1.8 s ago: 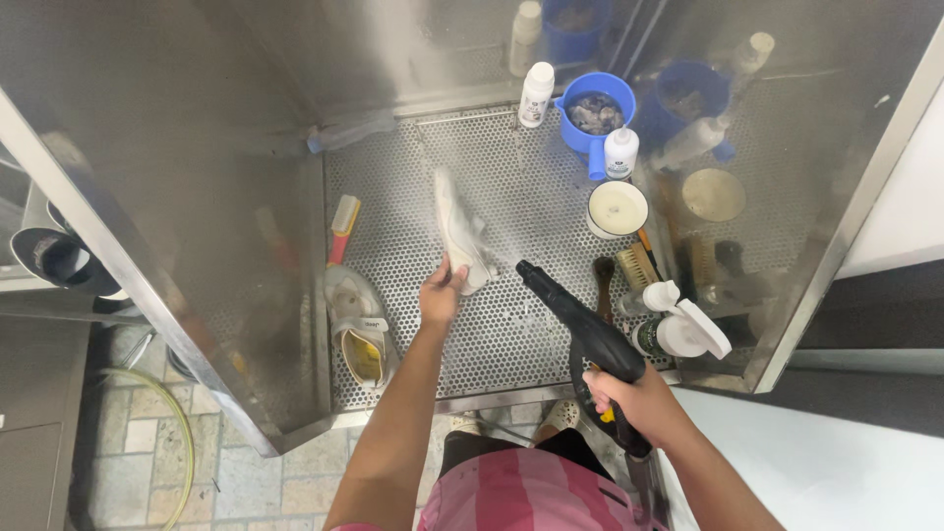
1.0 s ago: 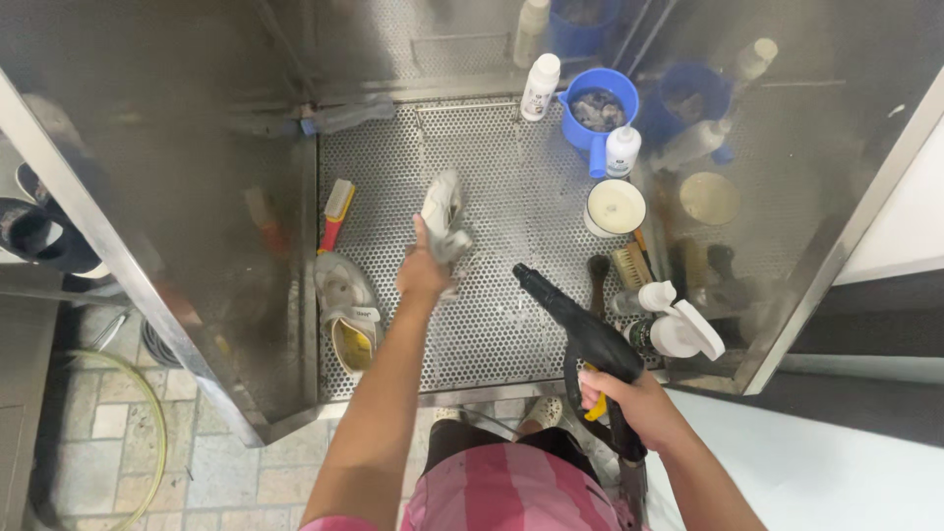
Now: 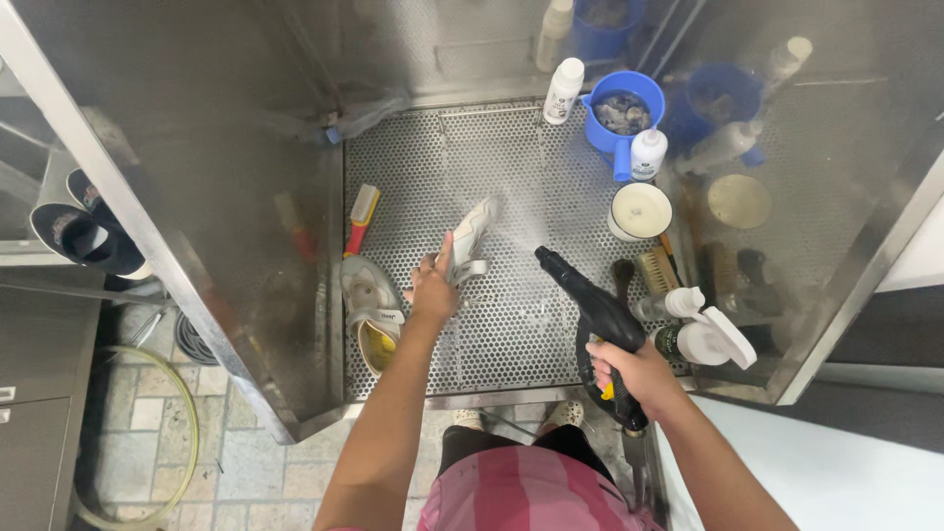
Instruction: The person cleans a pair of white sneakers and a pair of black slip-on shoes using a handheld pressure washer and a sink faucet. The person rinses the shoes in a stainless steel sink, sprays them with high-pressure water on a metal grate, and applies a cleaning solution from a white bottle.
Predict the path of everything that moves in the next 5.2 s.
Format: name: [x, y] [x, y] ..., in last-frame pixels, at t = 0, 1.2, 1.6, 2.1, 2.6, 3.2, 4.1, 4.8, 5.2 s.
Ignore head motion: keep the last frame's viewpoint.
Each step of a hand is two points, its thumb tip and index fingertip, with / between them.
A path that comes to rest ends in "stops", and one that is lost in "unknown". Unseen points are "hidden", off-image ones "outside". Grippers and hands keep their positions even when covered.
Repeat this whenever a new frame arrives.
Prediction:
white strap sneaker: [466, 248] [499, 273] [500, 293] [512, 307] [518, 308] [513, 311] [508, 309] [516, 310] [519, 286]
black pressure washer gun: [602, 317] [570, 335] [565, 336] [578, 332] [589, 333] [584, 334] [577, 331] [602, 346] [670, 375]
left hand: [456, 298]/[450, 234] [518, 278]/[498, 270] [520, 293]/[492, 274] [525, 314]/[505, 275] [496, 335]/[506, 274] [492, 337]/[502, 278] [485, 333]/[499, 272] [490, 336]/[506, 271] [489, 288]/[469, 274]
right hand: [591, 347]/[595, 348] [579, 395]/[587, 401] [570, 387]/[579, 392] [576, 364]/[580, 368] [581, 365]/[588, 371] [576, 369]/[583, 373] [566, 367]/[574, 371] [588, 390]/[585, 383] [652, 426]/[651, 413]

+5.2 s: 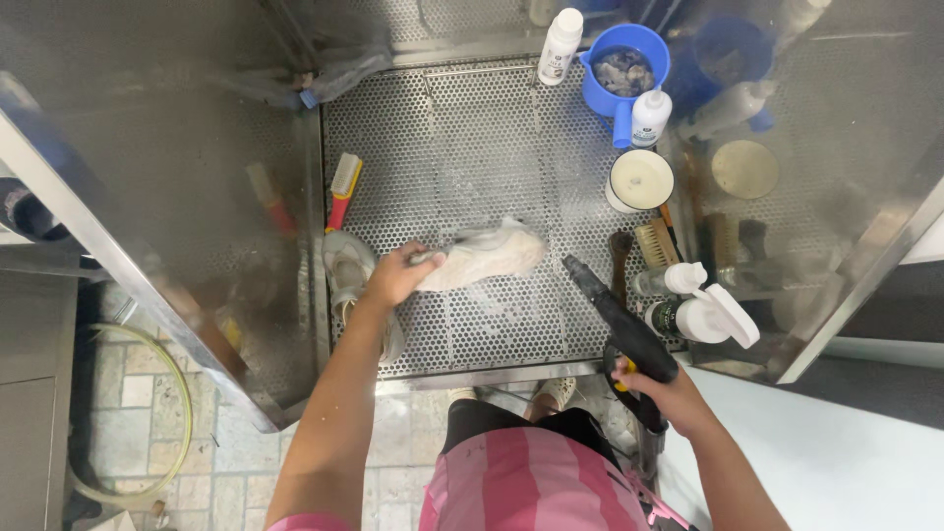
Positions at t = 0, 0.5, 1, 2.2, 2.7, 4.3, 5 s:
white strap sneaker: [478, 255] [481, 270] [513, 304] [522, 299] [548, 269] hidden [30, 312]
white strap sneaker: [351, 280] [351, 280] [351, 280] [467, 307] [493, 304] [479, 456] outside
black pressure washer gun: [627, 336] [614, 302] [595, 310] [595, 310] [595, 310] hidden hidden
left hand: [447, 262]/[426, 250] [443, 242]/[438, 271] [454, 272]/[457, 290] [491, 340]/[459, 314] [505, 324]/[486, 318] outside outside/[212, 526]
right hand: [625, 378]/[623, 364] [621, 309]/[654, 293] [605, 302]/[572, 281] [553, 359]/[580, 311] [554, 354]/[536, 309] [571, 448]/[585, 426] [69, 348]/[99, 334]

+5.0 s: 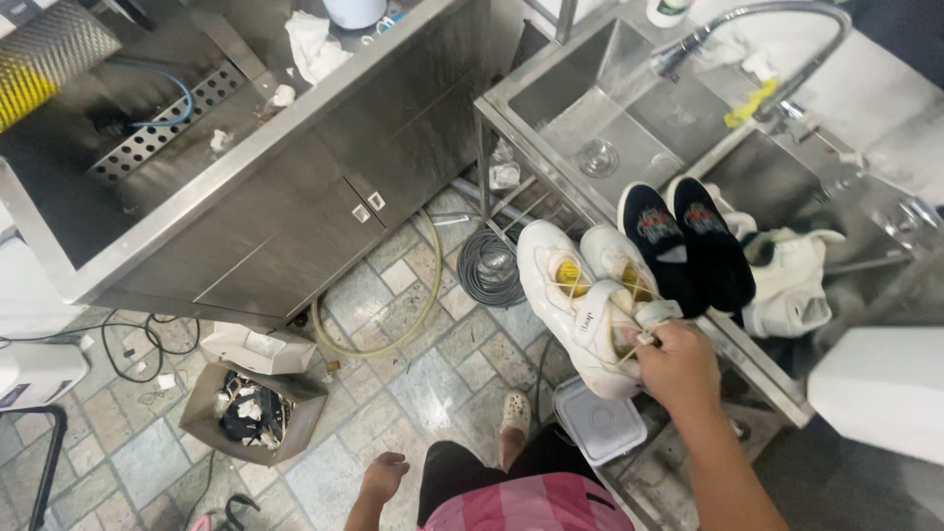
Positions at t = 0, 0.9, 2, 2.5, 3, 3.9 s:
white strap sneaker: [627, 288] outside outside outside stops
white strap sneaker: [572, 307] outside [409, 0] [419, 11] [396, 8] [396, 8]
large white plastic jug: [885, 391] [885, 391] [885, 391] [885, 391] [885, 391] [770, 446]
left hand: [412, 458]/[406, 450] [423, 67]/[400, 53] [439, 48]/[417, 63] [432, 60]/[417, 73] [447, 128]/[443, 128] [721, 251]/[761, 240]
right hand: [626, 331]/[645, 338] [445, 27]/[458, 27] [436, 6]/[455, 15] [496, 91]/[501, 81] [820, 338]/[847, 342] [798, 471]/[855, 486]

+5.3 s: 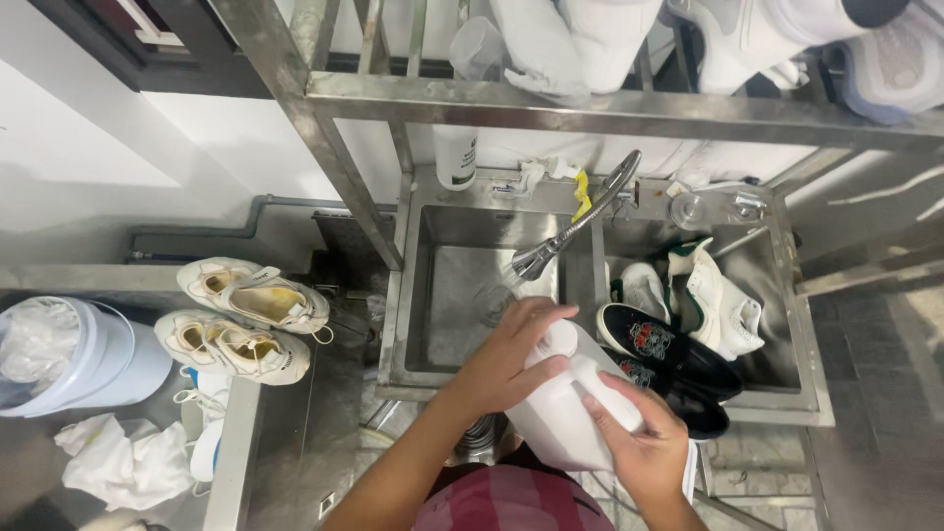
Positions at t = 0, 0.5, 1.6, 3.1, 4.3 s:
large white plastic jug: [572, 398] [586, 399] [536, 379] [522, 349] [521, 353]
white jug cap: [558, 338] [561, 340] [479, 341] [418, 350] [411, 356]
left hand: [563, 364]/[573, 315] [587, 339]/[554, 321] [493, 332]/[493, 324] [401, 332]/[424, 336] [395, 340]/[417, 347]
right hand: [586, 410]/[600, 380] [585, 412]/[601, 382] [536, 357]/[547, 329] [467, 277]/[475, 272] [473, 285]/[482, 278]

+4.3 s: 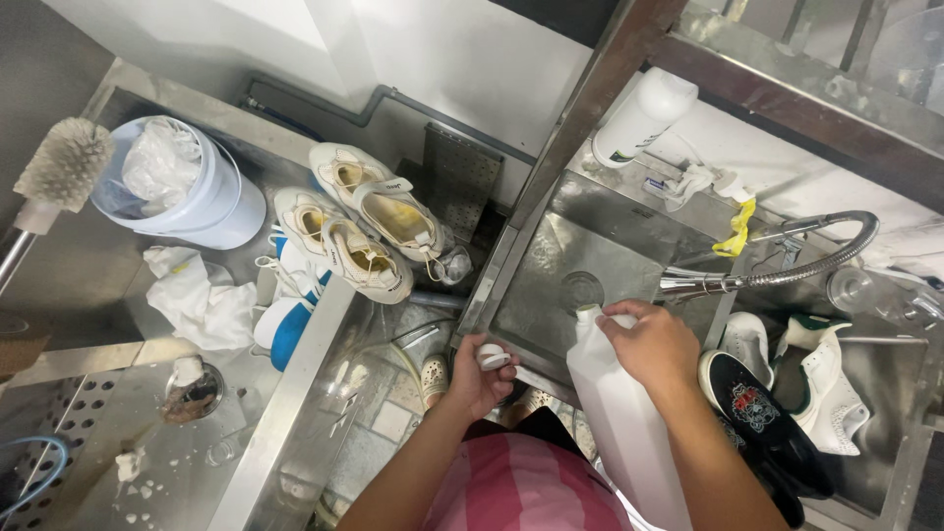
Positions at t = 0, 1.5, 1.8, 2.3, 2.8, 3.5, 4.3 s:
large white plastic jug: [627, 413] [625, 413] [621, 412] [640, 397] [664, 418] [666, 426] [670, 432]
white jug cap: [493, 355] [496, 358] [494, 356] [527, 309] [627, 345] [632, 371] [646, 389]
left hand: [483, 334]/[502, 349] [483, 343]/[505, 348] [482, 342]/[505, 350] [526, 309]/[533, 292] [622, 380]/[649, 335] [611, 403]/[655, 377] [626, 403]/[663, 399]
right hand: [600, 320]/[607, 314] [583, 310]/[590, 307] [584, 309]/[591, 305] [635, 357]/[643, 340] [667, 427]/[682, 406] [668, 451]/[687, 434] [673, 456]/[693, 437]

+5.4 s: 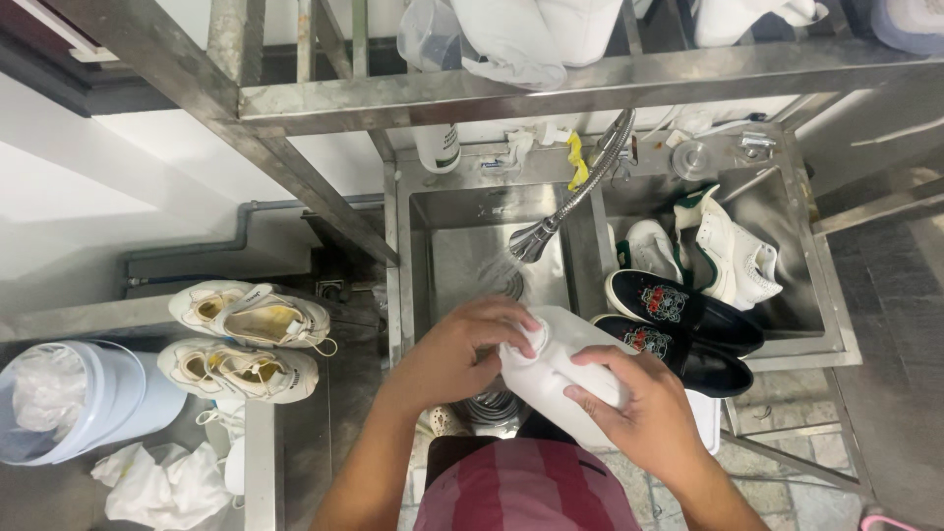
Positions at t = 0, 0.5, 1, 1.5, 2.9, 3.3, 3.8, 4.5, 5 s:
white strap sneaker: [251, 314] [251, 314] [251, 314] [251, 314] [458, 235] [523, 271] stops
white strap sneaker: [238, 370] [238, 370] [238, 370] [238, 370] [417, 250] [482, 263] [436, 249] [452, 250] [460, 242]
large white plastic jug: [572, 378] [704, 488] [935, 471] [858, 257] [789, 237] stops
white jug cap: [527, 336] [664, 430] outside hidden hidden hidden hidden hidden hidden
left hand: [514, 365]/[537, 334] [644, 443]/[695, 415] [559, 384]/[555, 339] [302, 385]/[263, 365] [448, 264]/[446, 253] [494, 289]/[492, 281] [492, 269]/[471, 262] [458, 265]/[432, 263] [506, 258]/[485, 239]
right hand: [573, 401]/[581, 366] [704, 522]/[722, 486] outside [894, 267]/[927, 250] [571, 260]/[574, 243] [627, 290]/[627, 274] [623, 296]/[622, 280] [623, 298]/[622, 283] [642, 290]/[642, 272]

